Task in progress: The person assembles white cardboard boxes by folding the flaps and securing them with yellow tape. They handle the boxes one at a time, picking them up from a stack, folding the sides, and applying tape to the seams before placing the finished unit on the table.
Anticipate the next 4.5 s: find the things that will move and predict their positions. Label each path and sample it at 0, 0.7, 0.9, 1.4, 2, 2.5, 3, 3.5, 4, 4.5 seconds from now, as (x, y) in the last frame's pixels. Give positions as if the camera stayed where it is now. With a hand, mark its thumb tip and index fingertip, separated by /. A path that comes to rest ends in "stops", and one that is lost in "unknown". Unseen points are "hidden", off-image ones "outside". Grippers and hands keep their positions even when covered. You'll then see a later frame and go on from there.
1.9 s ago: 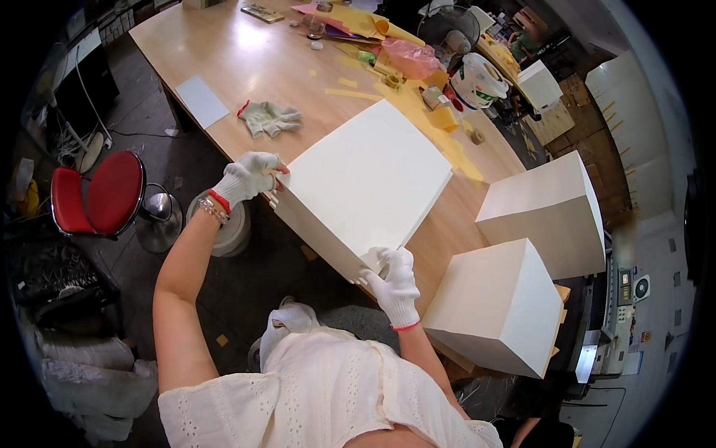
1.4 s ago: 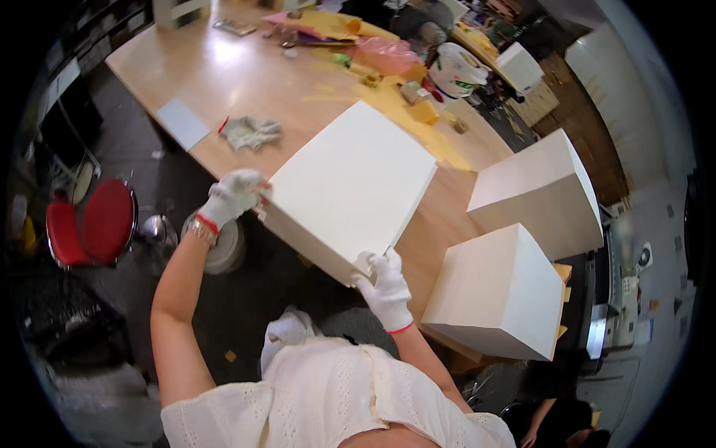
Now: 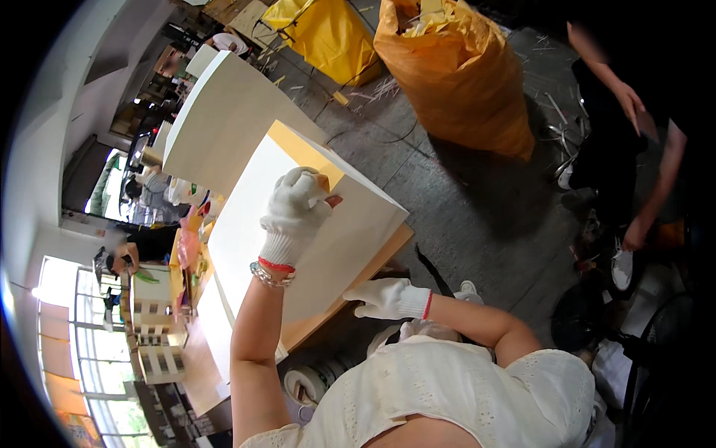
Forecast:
bundle of white sheets: (257, 213) (256, 210) (255, 212) (252, 210) (248, 229) (150, 284) (142, 305) (204, 326) (226, 332) (225, 336)
yellow paper strip: (304, 153) (301, 160) (298, 160) (295, 151) (304, 126) (185, 171) (112, 215) (197, 208) (206, 208) (206, 208)
left hand: (330, 202)/(321, 185) (322, 203)/(316, 188) (323, 204)/(316, 187) (313, 196)/(308, 177) (279, 185)/(268, 172) (110, 320)/(107, 316) (135, 349)/(126, 355) (189, 328)/(177, 320) (242, 373)/(230, 365) (243, 376)/(236, 372)
right hand: (358, 314)/(346, 297) (365, 313)/(352, 298) (364, 314)/(352, 299) (353, 271)/(342, 254) (311, 214)/(297, 195) (265, 332)/(247, 317) (222, 345)/(208, 313) (238, 330)/(236, 317) (265, 360)/(248, 338) (265, 357)/(247, 345)

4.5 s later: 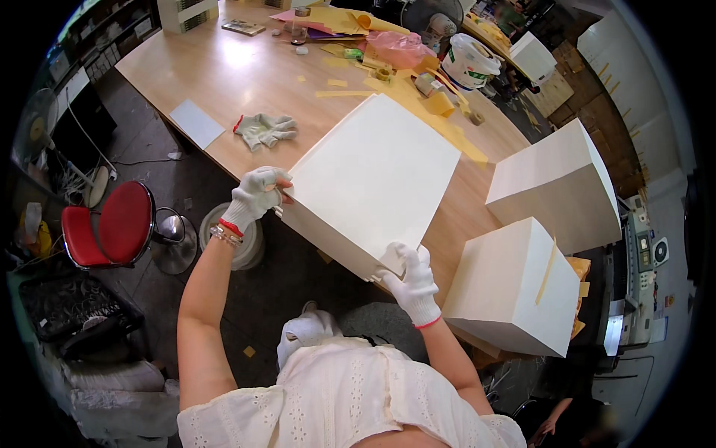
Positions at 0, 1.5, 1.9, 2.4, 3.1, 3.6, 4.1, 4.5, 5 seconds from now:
bundle of white sheets: (377, 179) (380, 174) (406, 184) stops
bundle of white sheets: (546, 289) (546, 289) (546, 289) (546, 289) (555, 290) (553, 285) (548, 293) (540, 288) (559, 177)
left hand: (281, 196)/(288, 184) (316, 184)/(298, 177) (323, 159)/(325, 128) (548, 344)/(559, 344) (552, 340)/(559, 339) (553, 337)/(556, 338) (554, 345)/(566, 341) (586, 313)/(591, 308) (633, 177)/(634, 158)
right hand: (382, 271)/(399, 244) (398, 243)/(412, 232) (422, 291)/(418, 279) (500, 362)/(494, 347) (512, 374)/(506, 356) (507, 370)/(506, 353) (556, 361)/(556, 346) (564, 355)/(565, 334) (487, 323)/(509, 306)

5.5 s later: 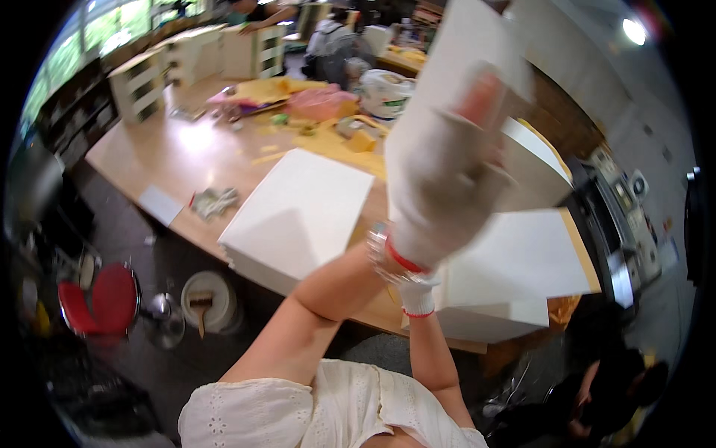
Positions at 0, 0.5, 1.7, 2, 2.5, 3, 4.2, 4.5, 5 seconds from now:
bundle of white sheets: (453, 123) (315, 166) (299, 214) (304, 204) stops
bundle of white sheets: (503, 260) (503, 260) (503, 260) (503, 260) (482, 274) (489, 274) (513, 280) (524, 284) (539, 287)
yellow paper strip: (580, 249) (580, 249) (580, 249) (580, 249) (513, 245) (514, 253) (541, 276) (544, 261) (537, 281)
left hand: (481, 158)/(484, 105) (392, 179)/(389, 146) (223, 240)/(225, 232) (233, 237)/(233, 213) (262, 176)/(257, 180) (271, 176)/(260, 182) (515, 311)/(522, 291) (529, 282)/(524, 270) (517, 322)/(533, 311)
right hand: (406, 249)/(436, 226) (348, 233)/(348, 221) (319, 292)/(325, 262) (369, 255)/(378, 228) (492, 287)/(505, 276) (496, 302)/(508, 292) (536, 316)/(535, 309) (530, 327)/(530, 317) (523, 334)/(524, 323)

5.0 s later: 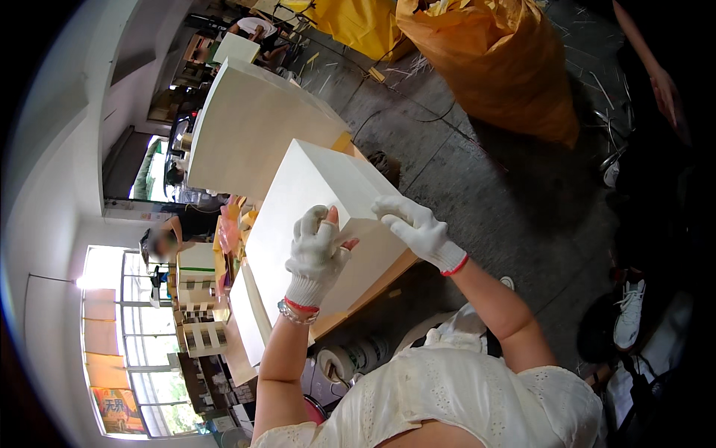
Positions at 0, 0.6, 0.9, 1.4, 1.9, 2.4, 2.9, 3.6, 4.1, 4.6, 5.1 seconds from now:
bundle of white sheets: (293, 207) (286, 206) (282, 207) (268, 234) (272, 247) (179, 302) (180, 329) (238, 325) (246, 330) stops
left hand: (344, 242)/(336, 214) (324, 235)/(331, 217) (323, 235)/(332, 217) (339, 233)/(334, 222) (334, 210)/(319, 194) (157, 313)/(154, 312) (163, 336)/(161, 337) (225, 333)/(217, 326) (266, 360)/(257, 353) (267, 359)/(262, 354) (259, 358)/(256, 350)
right hand: (386, 221)/(378, 205) (386, 220)/(378, 202) (387, 220)/(380, 200) (366, 240)/(352, 235) (365, 228)/(351, 229) (295, 304)/(283, 297) (271, 334)/(247, 303) (256, 318)/(256, 308) (282, 350)/(267, 335) stops

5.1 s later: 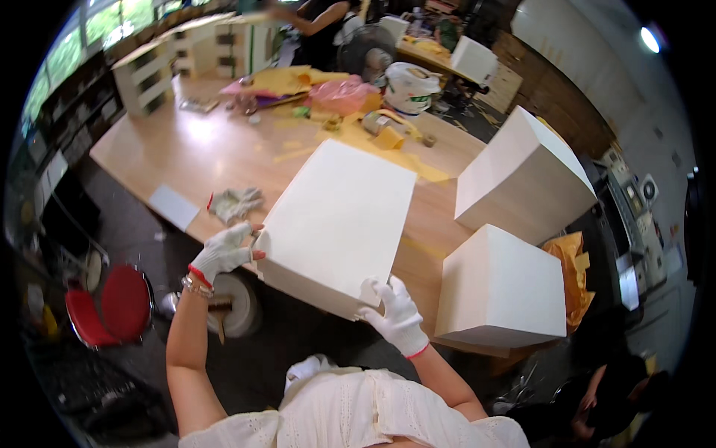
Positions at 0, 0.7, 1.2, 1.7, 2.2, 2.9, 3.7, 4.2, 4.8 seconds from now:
bundle of white sheets: (338, 218) (316, 238) stops
bundle of white sheets: (524, 280) (524, 280) (524, 280) (538, 271) (541, 272) (544, 277) (523, 280) (499, 201) (481, 190)
left hand: (258, 246)/(259, 228) (276, 199)/(270, 191) (512, 305)/(528, 296) (544, 325)/(559, 316) (540, 322)/(556, 315) (545, 321)/(562, 306) (560, 291)/(566, 281) (546, 203)/(541, 189) (497, 176)/(492, 160)
right hand: (363, 309)/(375, 279) (348, 319)/(366, 285) (445, 370)/(446, 348) (485, 377)/(488, 358) (477, 377)/(478, 363) (496, 370)/(496, 355) (553, 322)/(551, 301) (524, 316)/(538, 302) (453, 333)/(477, 293)

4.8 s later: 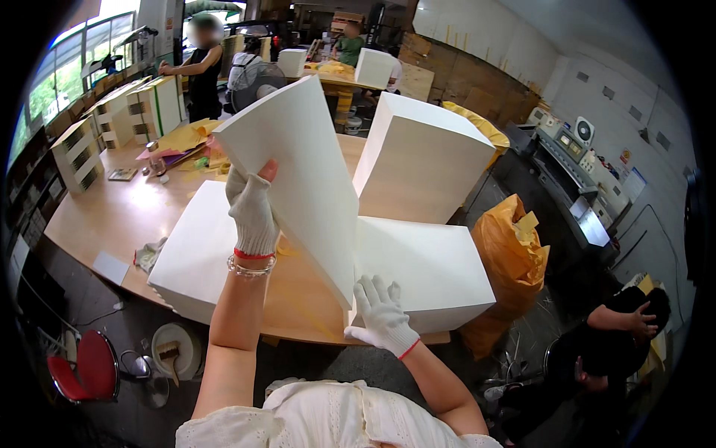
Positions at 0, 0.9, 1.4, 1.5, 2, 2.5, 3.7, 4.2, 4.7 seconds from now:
bundle of white sheets: (302, 179) (242, 129) (245, 133) (236, 146) (212, 239) (206, 238) (214, 228) stops
left hand: (268, 159)/(264, 148) (198, 108)/(199, 100) (289, 175)/(217, 99) (298, 145)/(246, 77) (144, 266)/(142, 253) (154, 284)/(155, 267) (146, 288)/(143, 266) (283, 285)/(297, 260) (461, 301)/(470, 289)
right hand: (349, 330)/(361, 283) (330, 304)/(352, 258) (271, 269)/(288, 233) (264, 267)/(276, 235) (240, 275)/(249, 257) (235, 309)/(238, 279) (237, 329)/(232, 301) (360, 356)/(356, 339) (408, 364)/(405, 347)

